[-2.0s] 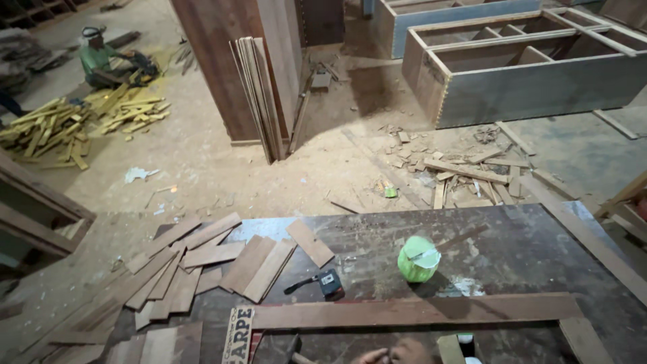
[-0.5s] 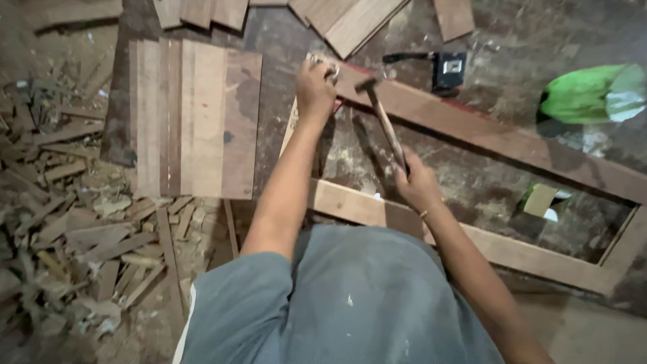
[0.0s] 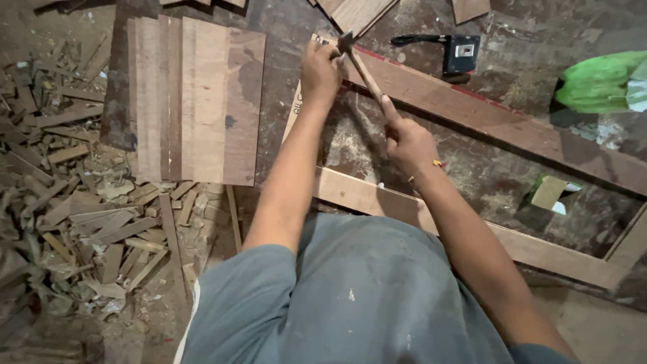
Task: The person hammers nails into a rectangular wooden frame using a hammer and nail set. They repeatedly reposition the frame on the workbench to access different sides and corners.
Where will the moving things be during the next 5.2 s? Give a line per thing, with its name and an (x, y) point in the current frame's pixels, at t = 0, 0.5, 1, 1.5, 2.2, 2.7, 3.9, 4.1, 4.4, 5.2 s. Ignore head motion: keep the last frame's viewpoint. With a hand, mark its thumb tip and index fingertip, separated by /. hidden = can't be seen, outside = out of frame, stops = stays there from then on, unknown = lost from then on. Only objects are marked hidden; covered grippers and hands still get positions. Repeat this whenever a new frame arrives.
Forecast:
wooden-handled hammer: (371, 85) (381, 88) (365, 83) (407, 120) (482, 171) (494, 194) (511, 187) (515, 185) (517, 182) (548, 231)
small dark bunch of nails: (335, 57) (295, 78) (310, 105) (322, 98) (455, 113) (476, 137) hidden hidden hidden hidden
left hand: (335, 60)/(336, 53) (301, 83)/(297, 73) (312, 100)/(314, 91) (336, 99)/(336, 90) (456, 117)/(457, 111) (479, 143)/(478, 139) (467, 151)/(491, 119) stops
right hand: (394, 140)/(385, 100) (390, 138)/(392, 103) (389, 135)/(384, 103) (410, 168)/(427, 142) (469, 213)/(492, 194) (484, 234)/(505, 216) (508, 229)/(529, 212) (511, 229)/(533, 215) (510, 227)/(536, 214) (524, 236)/(547, 231)

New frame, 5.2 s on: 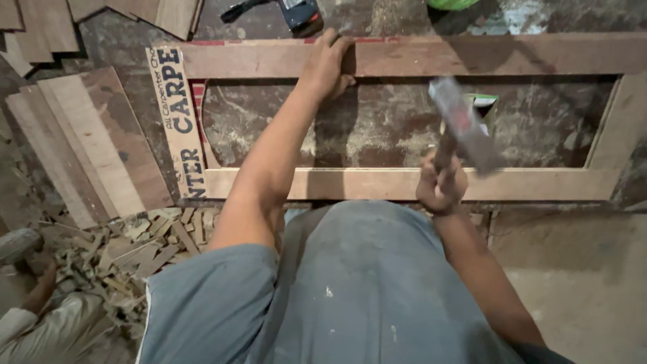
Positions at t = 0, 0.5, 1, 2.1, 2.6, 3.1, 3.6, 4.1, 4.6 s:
wooden-handled hammer: (451, 145) (383, 118) (429, 101) (400, 107) (392, 87) (416, 91) (420, 86) (393, 87) (384, 101)
small dark bunch of nails: hidden (319, 42) (320, 44) (353, 56) (356, 54) (330, 40) (326, 36) (327, 36) hidden
left hand: (350, 84)/(351, 41) (320, 45)/(327, 20) (330, 40)/(327, 29) (353, 55)/(360, 47) (359, 56)/(359, 47) (338, 38)/(338, 21) (333, 36)/(335, 24) (334, 38)/(335, 26) (322, 60)/(320, 42)
right hand: (427, 160)/(432, 146) (417, 157)/(416, 139) (425, 150)/(430, 129) (410, 156)/(417, 124) (413, 144)/(412, 110) (412, 142)/(423, 120) (407, 143)/(421, 114) (404, 143)/(408, 116) (392, 152)/(397, 123)

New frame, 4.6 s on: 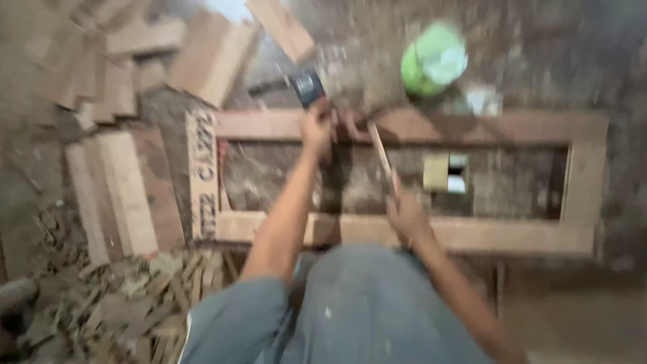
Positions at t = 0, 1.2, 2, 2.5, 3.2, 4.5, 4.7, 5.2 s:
wooden-handled hammer: (382, 154) (388, 153) (413, 152) (380, 142) (396, 137) (380, 137) (366, 130) (395, 153)
left hand: (333, 118)/(332, 104) (350, 197)/(348, 192) (348, 117)/(348, 113) (355, 115)/(351, 114) (352, 115)/(351, 108) (328, 79)/(322, 77) (327, 79)/(321, 76) (329, 82)/(326, 82)
right hand: (387, 197)/(393, 172) (368, 201)/(369, 194) (412, 198)/(419, 180) (398, 185)/(397, 158) (399, 183)/(406, 159) (380, 180)/(384, 155) (380, 178)/(381, 154) (384, 177)/(389, 160)

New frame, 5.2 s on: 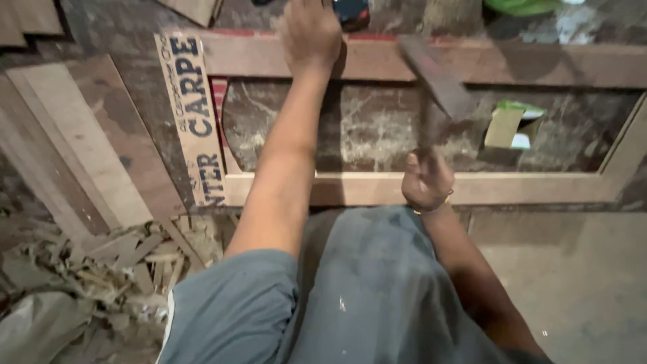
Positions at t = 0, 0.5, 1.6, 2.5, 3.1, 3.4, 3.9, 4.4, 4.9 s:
wooden-handled hammer: (430, 119) (403, 110) (526, 249) (458, 160) (365, 128) (366, 122) (328, 79) (324, 78) (323, 73)
small cardboard nail box: (512, 126) (512, 126) (502, 133) (436, 137) stops
small dark bunch of nails: hidden hidden hidden (325, 118) (247, 67) (257, 62) (267, 42) (241, 29) (230, 24)
left hand: outside (317, 0)/outside (497, 134)/(491, 127) (322, 116)/(325, 109) (256, 74)/(253, 64) (268, 59)/(266, 50) (271, 38)/(271, 36) (251, 35)/(251, 17) (239, 26)/outside
right hand: (409, 149)/(424, 134) (406, 153)/(413, 126) (482, 264)/(476, 268) (439, 209)/(444, 196) (382, 177)/(390, 142) (382, 174)/(388, 140) (359, 142)/(353, 106) (359, 137)/(349, 108) (363, 134)/(351, 105)

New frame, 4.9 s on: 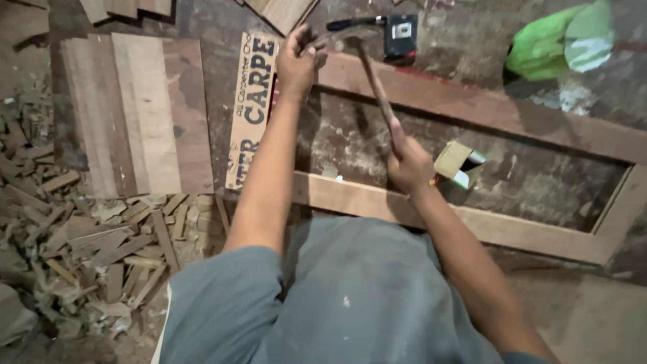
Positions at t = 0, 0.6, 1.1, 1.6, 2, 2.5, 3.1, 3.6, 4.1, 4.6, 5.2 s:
wooden-handled hammer: (378, 92) (374, 102) (392, 135) (368, 112) (362, 103) (376, 106) (359, 101) (391, 109) (370, 128) (365, 101) (425, 136)
small dark bunch of nails: (305, 41) (310, 42) (285, 99) (320, 74) (325, 69) (315, 63) (299, 49) (294, 43) (290, 45) (285, 47) (389, 87)
left hand: (313, 45)/(309, 23) (321, 44)/(316, 40) (295, 95)/(294, 88) (322, 72)/(325, 69) (327, 71)/(328, 68) (319, 68)/(321, 56) (299, 55)/(304, 44) (296, 56)/(298, 40) (298, 51)/(290, 32) (300, 46)/(300, 45) (392, 89)/(393, 84)
right hand: (396, 151)/(397, 120) (390, 159)/(387, 136) (399, 179)/(408, 156) (389, 160)/(384, 128) (391, 157)/(380, 122) (393, 153)/(390, 125) (382, 153)/(378, 122) (385, 150)/(393, 127) (383, 163)/(382, 138) (385, 154)/(382, 122) (426, 182)/(439, 157)

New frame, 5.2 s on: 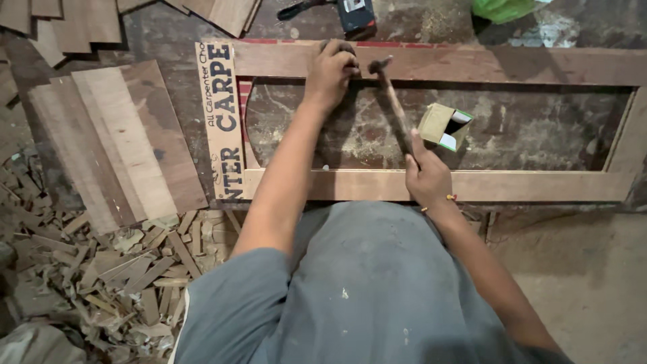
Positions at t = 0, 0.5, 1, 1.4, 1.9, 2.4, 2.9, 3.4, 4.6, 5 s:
wooden-handled hammer: (396, 109) (395, 101) (420, 122) (407, 129) (382, 97) (503, 171) (547, 171) (582, 133) (556, 62) (555, 64)
small cardboard nail box: (444, 126) (444, 126) (444, 126) (444, 126) (444, 126) (452, 133) (437, 137) (410, 120) stops
small dark bunch of nails: (350, 67) (351, 63) (327, 45) (325, 47) (322, 46) hidden hidden hidden hidden hidden
left hand: (353, 68)/(353, 63) (350, 67)/(353, 57) (328, 64)/(333, 39) (327, 65)/(331, 38) (327, 62)/(325, 42) (454, 136)/(452, 131) (457, 137)/(451, 130) (492, 104)/(489, 97) (487, 53)/(490, 41) (496, 46)/(484, 36)
right hand: (408, 157)/(415, 128) (409, 156)/(413, 128) (402, 151)/(419, 138) (402, 154)/(413, 136) (396, 154)/(396, 129) (480, 216)/(505, 195) (533, 208)/(551, 188) (577, 178)/(598, 151) (583, 117)/(587, 85) (580, 117)/(589, 88)

